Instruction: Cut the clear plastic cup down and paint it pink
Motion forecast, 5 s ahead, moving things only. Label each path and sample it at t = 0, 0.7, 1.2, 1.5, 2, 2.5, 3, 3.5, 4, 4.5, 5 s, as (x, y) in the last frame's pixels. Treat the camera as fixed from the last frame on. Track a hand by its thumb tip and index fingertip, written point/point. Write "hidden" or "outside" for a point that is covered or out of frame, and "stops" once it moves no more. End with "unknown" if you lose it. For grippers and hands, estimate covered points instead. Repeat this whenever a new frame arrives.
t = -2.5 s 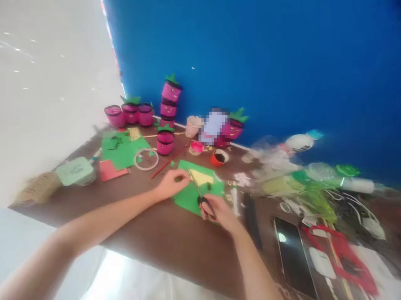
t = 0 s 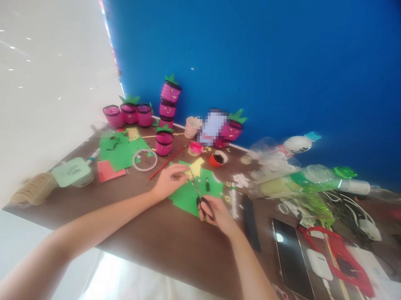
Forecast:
black-handled scissors: (200, 197) (200, 197) (200, 197) (201, 197) (200, 197) (200, 197) (200, 197) (200, 197) (200, 197) (203, 197) (209, 192)
yellow paper sheet: (196, 167) (196, 166) (196, 167) (197, 170) (196, 170) (195, 168) (194, 169) (193, 168) (192, 168) (189, 162) (175, 164)
left hand: (188, 177)/(190, 171) (188, 177)/(185, 172) (188, 175)/(186, 172) (189, 177)/(188, 175) (189, 177)/(187, 175) (189, 177)/(187, 176) (189, 177)/(188, 177) (190, 178)/(188, 177) (191, 179)/(189, 178) (188, 174)/(186, 173) (180, 174)/(186, 170)
right hand: (198, 202)/(204, 209) (197, 202)/(204, 209) (198, 200)/(204, 209) (198, 201)/(203, 209) (199, 199)/(203, 209) (198, 199)/(202, 208) (198, 199)/(204, 208) (198, 199)/(206, 209) (199, 198)/(202, 207) (203, 200)/(205, 209) (208, 194)/(207, 203)

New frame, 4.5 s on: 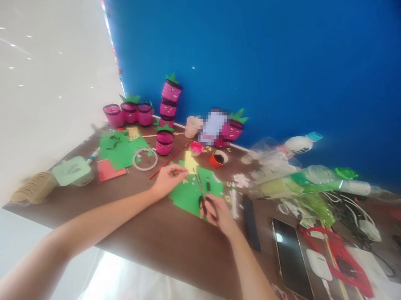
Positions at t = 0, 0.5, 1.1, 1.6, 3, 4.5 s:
yellow paper sheet: (190, 162) (176, 164) (171, 158) stops
tiny yellow paper cutout: hidden hidden (183, 175) (189, 173) (185, 167) (185, 167)
left hand: (189, 174)/(186, 172) (180, 174)/(187, 170) (183, 175)/(182, 176) (188, 175)/(185, 169) (184, 168)/(183, 165) (185, 168)/(184, 165)

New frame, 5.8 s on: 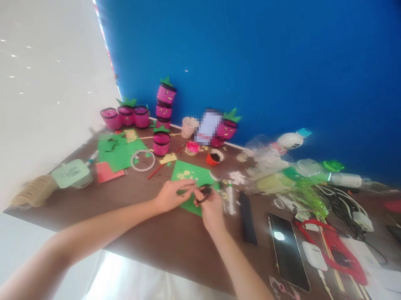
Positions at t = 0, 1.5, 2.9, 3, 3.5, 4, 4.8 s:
tiny yellow paper cutout: (195, 187) (194, 188) (194, 187) (194, 186) (194, 186) (193, 185) (185, 171)
left hand: (190, 191)/(196, 182) (190, 190)/(192, 189) (191, 188)/(191, 188) (191, 187)/(190, 187) (190, 188)/(191, 189) (190, 185)/(190, 187) (184, 171)/(182, 174)
right hand: (195, 190)/(200, 191) (195, 192)/(202, 191) (194, 189)/(203, 191) (194, 188)/(203, 192) (196, 187)/(203, 191) (196, 187)/(202, 190) (192, 199)/(204, 205)

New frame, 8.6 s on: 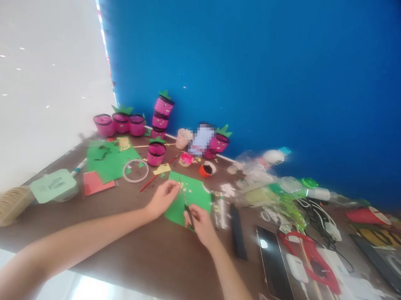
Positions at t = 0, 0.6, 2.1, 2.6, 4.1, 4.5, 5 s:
black-handled scissors: (187, 209) (187, 209) (190, 202) stops
tiny yellow paper cutout: (181, 184) (181, 185) (180, 185) (187, 201) hidden hidden hidden
white tape roll: (135, 171) (135, 171) (135, 171) (135, 171) (134, 161) (173, 181) (183, 194)
left hand: (180, 187)/(178, 190) (180, 186)/(178, 190) (180, 189)/(180, 191) (185, 203)/(186, 206) (140, 168)/(137, 166) (168, 195)/(169, 191) (177, 210)/(180, 208)
right hand: (182, 211)/(191, 219) (182, 214)/(192, 220) (193, 207)/(196, 206) (190, 205)/(189, 208) (184, 208)/(178, 208) (189, 205)/(184, 202) (185, 207)/(193, 197)

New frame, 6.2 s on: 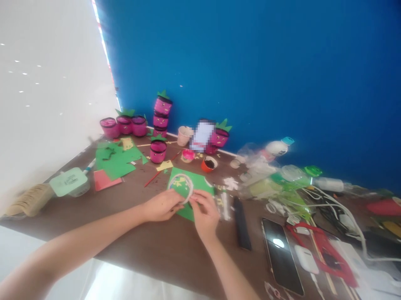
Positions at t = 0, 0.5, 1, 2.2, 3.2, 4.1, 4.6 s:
white tape roll: (180, 187) (181, 189) (178, 185) (171, 176) stops
long black utility knife: (242, 223) (242, 223) (242, 223) (204, 193) (198, 197) (201, 194) (198, 197)
left hand: (179, 206)/(181, 205) (180, 208)/(181, 207) (179, 201)/(179, 201) (172, 185)/(173, 184) stops
right hand: (193, 199)/(191, 199) (195, 198)/(192, 201) (218, 196)/(213, 193) (207, 204)/(205, 193) (203, 207)/(199, 194) (207, 207)/(204, 196) (203, 209)/(199, 196)

